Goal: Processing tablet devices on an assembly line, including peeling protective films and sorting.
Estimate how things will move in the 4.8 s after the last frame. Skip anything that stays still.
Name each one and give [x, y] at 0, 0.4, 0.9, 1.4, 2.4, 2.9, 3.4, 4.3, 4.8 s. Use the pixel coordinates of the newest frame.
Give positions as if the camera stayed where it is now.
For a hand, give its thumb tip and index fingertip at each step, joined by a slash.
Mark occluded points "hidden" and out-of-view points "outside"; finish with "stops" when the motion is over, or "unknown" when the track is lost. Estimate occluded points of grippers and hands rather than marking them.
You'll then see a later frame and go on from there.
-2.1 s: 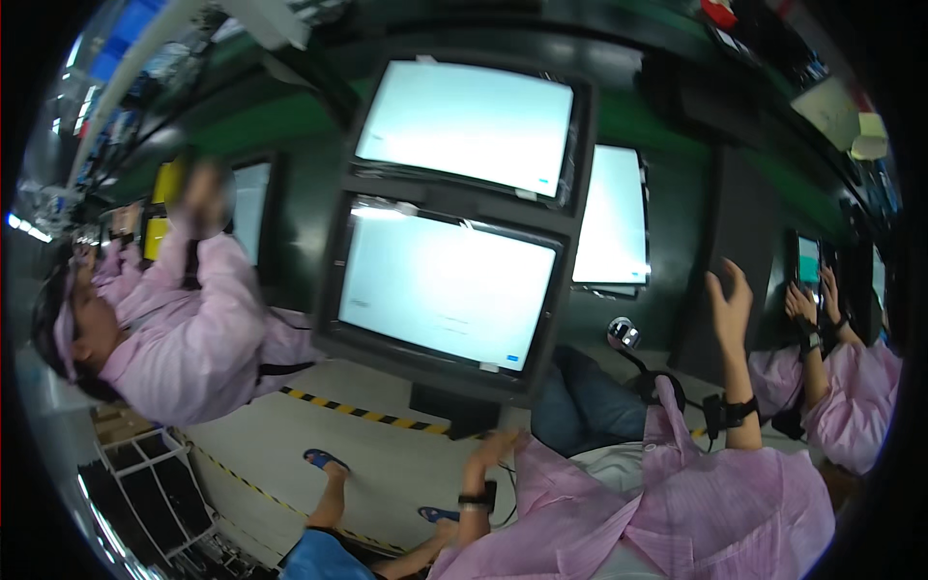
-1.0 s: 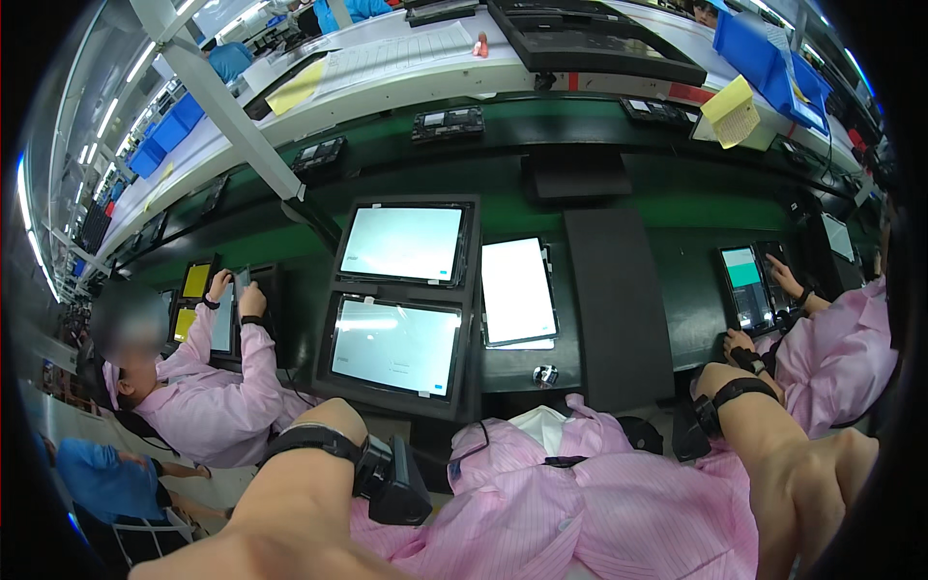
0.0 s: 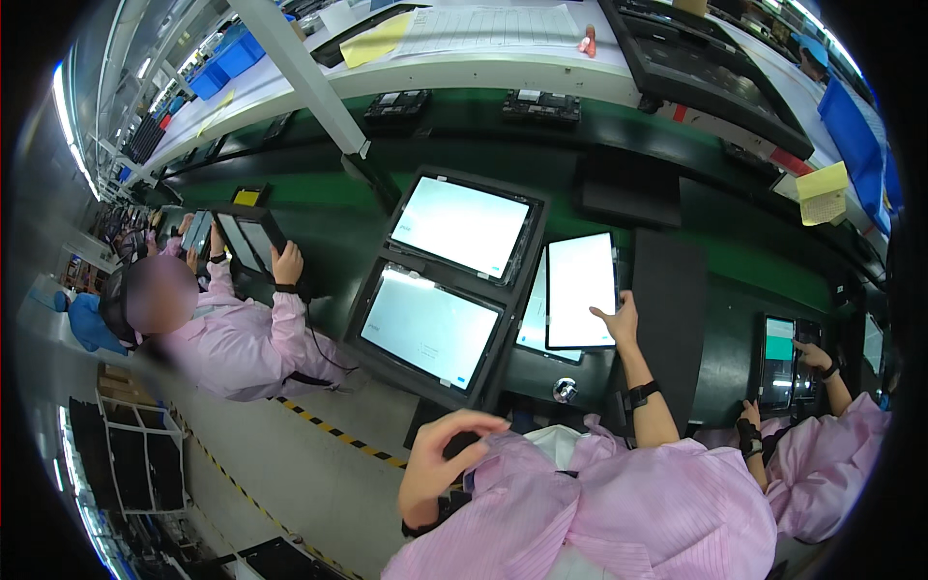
gray tablet with clear film: [581, 291] [642, 292] [710, 292] [715, 300] [714, 315] [713, 312] [652, 313] [724, 383] [714, 350]
left hand: [487, 445]/[492, 420] [612, 337]/[624, 330] [692, 371]/[704, 353] [707, 416]/[688, 313] [659, 465]/[653, 393] [608, 407]/[552, 336] [573, 256]/[581, 236] [643, 297]/[639, 326] [629, 213]/[626, 257]
right hand: [591, 312]/[619, 292] [659, 326]/[660, 307] [729, 331]/[721, 304] [736, 336]/[728, 308] [750, 376]/[751, 323] [751, 381]/[762, 327] [703, 387]/[715, 353] [686, 279]/[678, 340] [738, 356]/[736, 404]

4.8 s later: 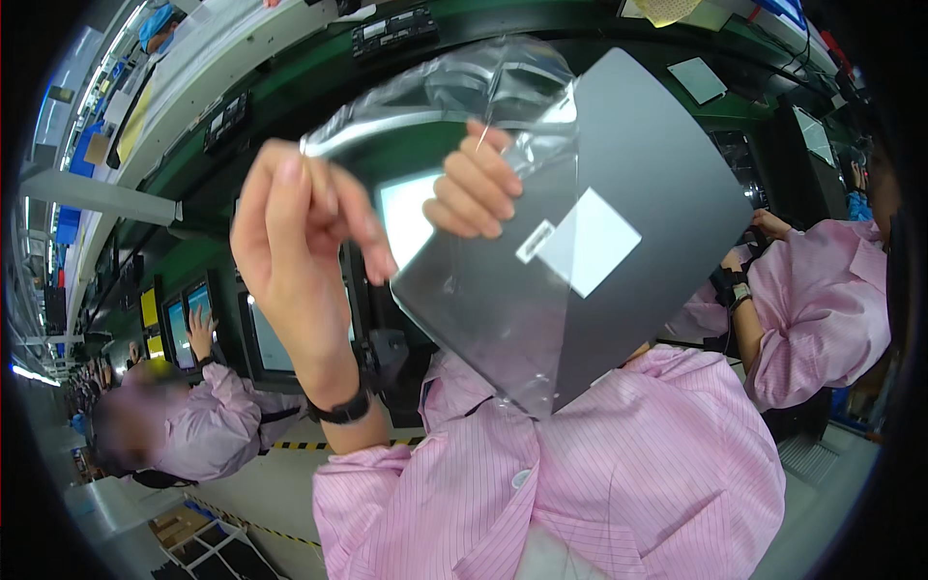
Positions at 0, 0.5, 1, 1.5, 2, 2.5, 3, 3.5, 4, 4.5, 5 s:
gray tablet with clear film: [580, 239] [650, 178] [524, 228] [349, 210] [425, 267] [397, 241] [388, 309] [461, 203] [557, 197] [548, 141] [555, 139]
left hand: [267, 168]/[308, 215] [682, 289]/[669, 279] [554, 350]/[510, 189] [144, 248]/[213, 229] [165, 157]/[241, 184] [177, 182]/[235, 191] [240, 224]/[246, 220] [365, 186]/[377, 179] [411, 152]/[410, 153] [440, 264]/[403, 258] [437, 256]/[406, 251]
right hand: [631, 229]/[657, 292] [526, 130]/[536, 183] [605, 113]/[586, 158] [563, 267]/[573, 217] [607, 139]/[587, 137] [643, 352]/[635, 307] [533, 408]/[522, 364] [511, 279]/[554, 228] [639, 187]/[633, 179] [595, 116]/[606, 109] [473, 201]/[487, 180]

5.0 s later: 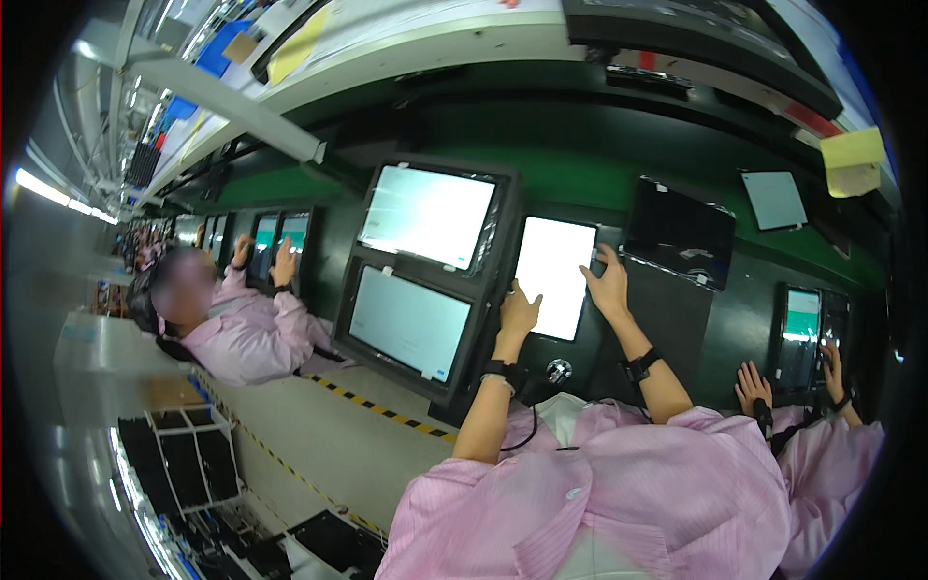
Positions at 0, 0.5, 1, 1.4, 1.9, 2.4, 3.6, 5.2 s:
gray tablet with clear film: [682, 233] [669, 234] [667, 241] [669, 240] [666, 242] [661, 238] [664, 249] [707, 292]
left hand: [537, 298]/[511, 280] [525, 306]/[509, 288] [533, 306]/[518, 287] [627, 213]/[620, 200] [622, 234]/[618, 219] [608, 265]/[603, 265] [609, 274]/[600, 270] [679, 339]/[686, 323]
right hand: [590, 262]/[609, 248] [721, 230]/[730, 229] [720, 232]/[729, 233] [721, 234]/[729, 235] [720, 234]/[728, 236] [715, 232]/[724, 235] [714, 193]/[712, 197] [731, 293]/[717, 300]

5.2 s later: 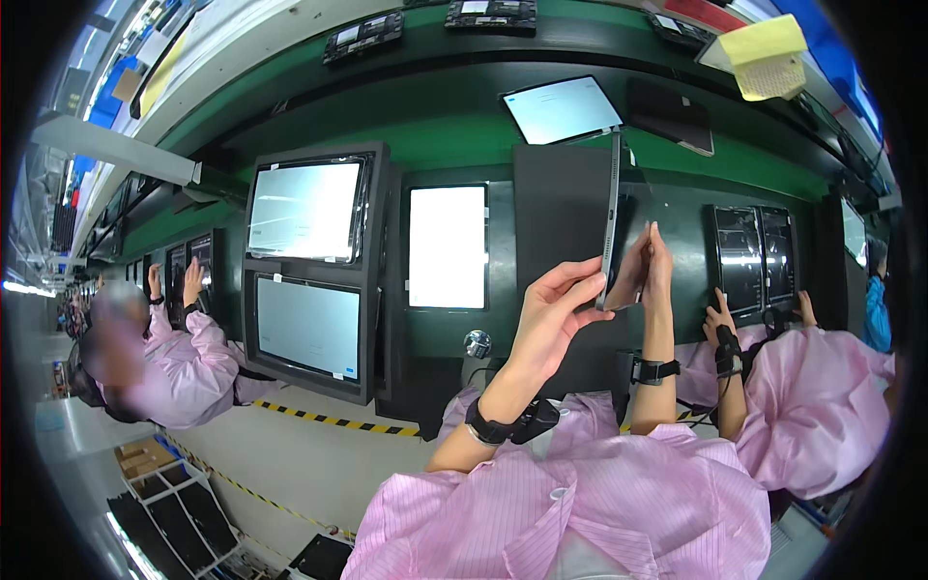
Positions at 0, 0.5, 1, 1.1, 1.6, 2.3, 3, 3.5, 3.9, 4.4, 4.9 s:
gray tablet with clear film: [624, 225] [627, 249] [593, 226] [591, 224] [577, 226] [586, 226] [519, 192] stops
gray tablet with clear film: [561, 110] [561, 110] [561, 110] [561, 110] [561, 110] [561, 110] [496, 99] [485, 51] [574, 352] outside [516, 575]
left hand: [593, 280]/[599, 260] [545, 246]/[538, 221] [506, 206]/[521, 198] [507, 207]/[522, 201] [500, 207]/[516, 205] [512, 205]/[519, 211] [453, 133]/[420, 151] [445, 75]/[429, 78] [555, 344]/[517, 313] [402, 409]/[352, 350] [531, 497]/[484, 482]
right hand: [656, 225]/[641, 234] [719, 236]/[721, 227] [664, 339]/[665, 249] [664, 345]/[656, 249] [657, 336]/[634, 244] [679, 295]/[661, 229] [660, 197]/[662, 193] [664, 210]/[659, 207] [616, 164]/[580, 182] [524, 446]/[638, 408] [637, 272]/[594, 260]

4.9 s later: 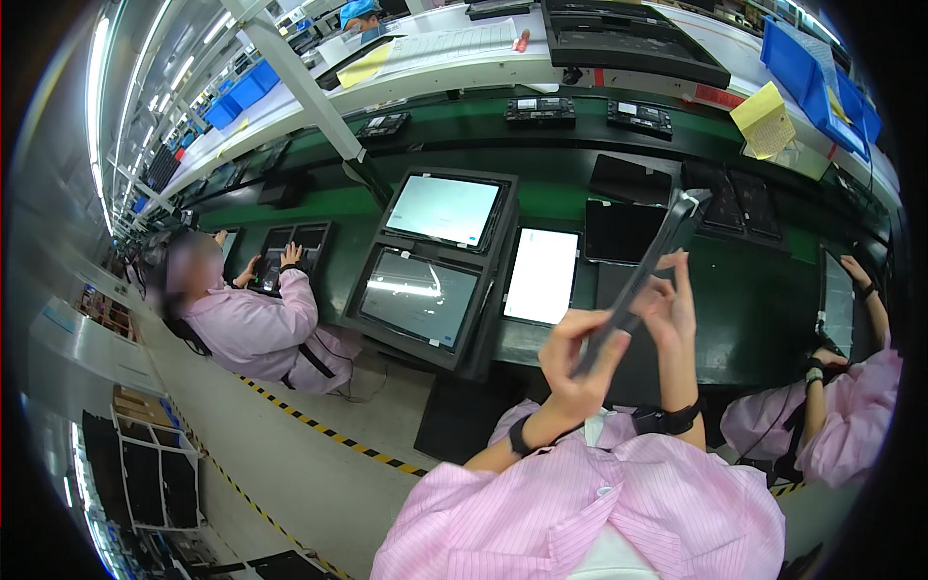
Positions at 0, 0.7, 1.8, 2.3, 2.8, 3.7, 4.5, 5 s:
gray tablet with clear film: [642, 278] [650, 269] [660, 254] [674, 265] [706, 330] [658, 380] [668, 365] [693, 310]
black tray holding two tablets: [737, 200] [737, 200] [737, 200] [737, 200] [737, 200] [737, 200] [695, 180] [668, 180]
left hand: [627, 341]/[596, 314] [590, 313]/[629, 311] [634, 381]/[624, 280] [654, 385]/[645, 281] [644, 387]/[653, 333] [628, 214]/[615, 202] [661, 208]/[646, 186] [589, 312]/[593, 293]
right hand: [682, 258]/[654, 256] [674, 265]/[662, 261] [697, 258]/[698, 256] [716, 273]/[715, 271] [742, 334]/[737, 331] [682, 399]/[677, 395] [683, 395]/[680, 391] [731, 320]/[722, 314]

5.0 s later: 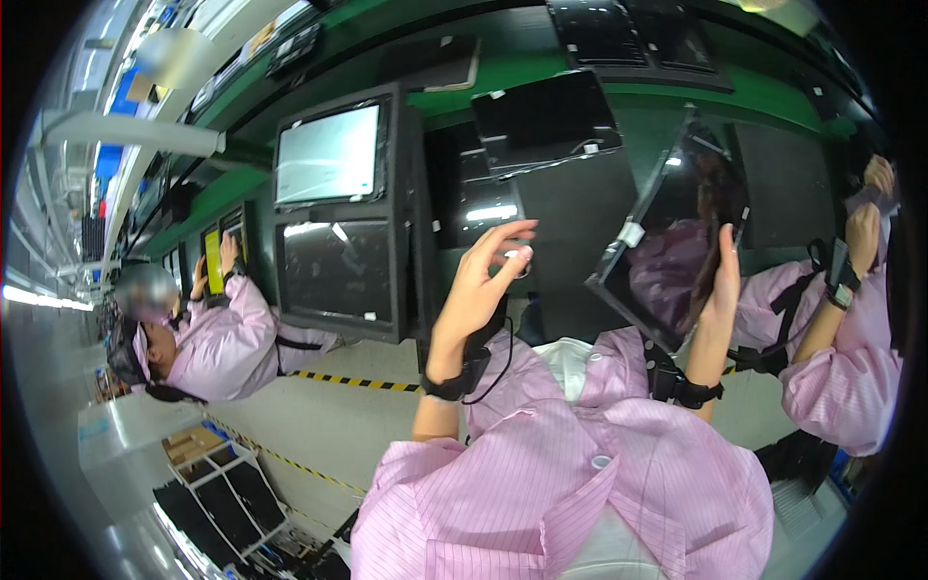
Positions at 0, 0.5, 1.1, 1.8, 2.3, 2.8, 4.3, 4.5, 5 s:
gray tablet with clear film: [676, 235] [661, 259] [604, 272] [603, 287] [560, 333] [649, 317] [535, 405] [541, 295] [411, 302]
left hand: [529, 258]/[531, 226] [510, 257]/[517, 255] [536, 332]/[537, 253] [491, 451]/[447, 341] [332, 272]/[412, 275] [610, 437]/[598, 436] [425, 403]/[533, 421] [269, 574]/[401, 526] [205, 257]/[257, 229]
right hand: [727, 229]/[713, 215] [710, 249]/[698, 239] [662, 232]/[652, 231] [703, 235]/[687, 214] [699, 285]/[696, 233] [624, 197]/[597, 245] [671, 205]/[617, 254] [620, 200]/[608, 230] [618, 354]/[629, 332]

